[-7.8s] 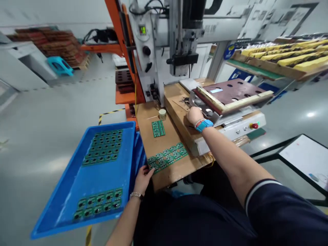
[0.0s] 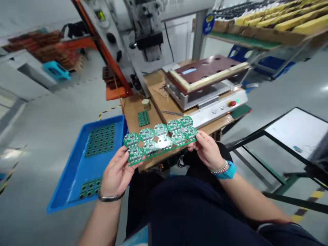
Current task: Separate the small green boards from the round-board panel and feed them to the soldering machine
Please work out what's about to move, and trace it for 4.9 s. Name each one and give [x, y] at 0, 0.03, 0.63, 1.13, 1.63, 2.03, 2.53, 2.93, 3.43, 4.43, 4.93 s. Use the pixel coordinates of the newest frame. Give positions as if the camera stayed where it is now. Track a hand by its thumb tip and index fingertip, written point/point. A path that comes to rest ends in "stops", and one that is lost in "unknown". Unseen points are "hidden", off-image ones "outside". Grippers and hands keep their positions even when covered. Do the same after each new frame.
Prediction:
green round-board panel with silver solder pads: [161, 139] [161, 140] [150, 104] [167, 63] [174, 60] [173, 58] [174, 58] [175, 60] [173, 60] [166, 62] [166, 61]
left hand: [128, 153]/[127, 148] [129, 152]/[127, 147] [123, 111]/[120, 109] [144, 66]/[147, 66] [153, 61]/[155, 61] [153, 59]/[155, 59] [153, 58]/[155, 58] [154, 59]/[156, 59] [152, 59]/[154, 59] [145, 64]/[147, 63] [145, 64]/[146, 63]

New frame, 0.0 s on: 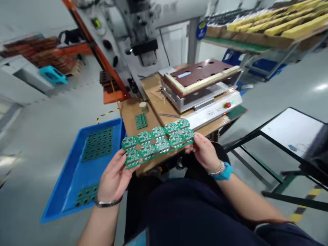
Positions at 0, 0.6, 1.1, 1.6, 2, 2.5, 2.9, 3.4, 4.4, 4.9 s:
green round-board panel with silver solder pads: [158, 142] [147, 107] [164, 67] [171, 64] [170, 62] [171, 62] [171, 64] [170, 63] [162, 65] [162, 65]
left hand: [126, 156]/[124, 151] [120, 115]/[117, 113] [141, 70]/[144, 70] [150, 65]/[152, 65] [149, 63]/[151, 63] [150, 62]/[152, 62] [151, 63]/[153, 63] [149, 63]/[151, 63] [142, 68]/[144, 67] [142, 68]/[143, 67]

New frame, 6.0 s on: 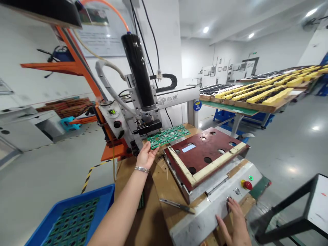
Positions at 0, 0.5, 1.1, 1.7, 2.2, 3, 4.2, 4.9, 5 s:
green round-board panel with silver solder pads: [168, 137] [169, 138] [162, 141] [161, 140] [163, 139] [161, 140] [154, 145] stops
left hand: [148, 141]/[149, 139] [149, 141]/[150, 139] [142, 146]/[143, 144] [141, 147]/[142, 145] [142, 145]/[143, 143] [141, 147]/[142, 145] [132, 154]/[133, 151] stops

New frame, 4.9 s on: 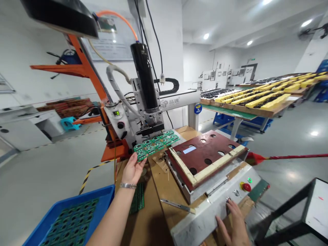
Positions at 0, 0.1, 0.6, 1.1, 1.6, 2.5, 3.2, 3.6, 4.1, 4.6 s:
green round-board panel with silver solder pads: [157, 145] [156, 145] [155, 146] [154, 147] [148, 152] [149, 150] [147, 151] [147, 154] [140, 217] outside
left hand: [135, 153]/[137, 150] [134, 152]/[136, 150] [134, 154]/[135, 152] [135, 157]/[134, 155] [127, 165]/[126, 162] [129, 162]/[127, 159] [127, 164]/[125, 161] [126, 167]/[125, 163] outside/[103, 242] outside
right hand: [218, 218]/[226, 203] [219, 218]/[226, 203] [218, 218]/[226, 203] [218, 218]/[225, 203] [218, 218]/[225, 203] [218, 219]/[226, 203] [217, 220]/[225, 203] [220, 219]/[228, 203] [166, 214]/[158, 209] outside

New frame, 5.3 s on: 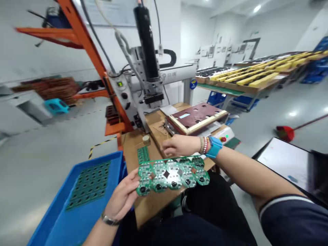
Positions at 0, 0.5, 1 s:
green round-board panel with silver solder pads: [173, 175] [156, 125] [172, 109]
left hand: [141, 181]/[144, 166] [139, 138]/[139, 130] [155, 111]/[157, 110]
right hand: [166, 153]/[170, 153] [204, 154]/[207, 147] [202, 158]/[208, 150]

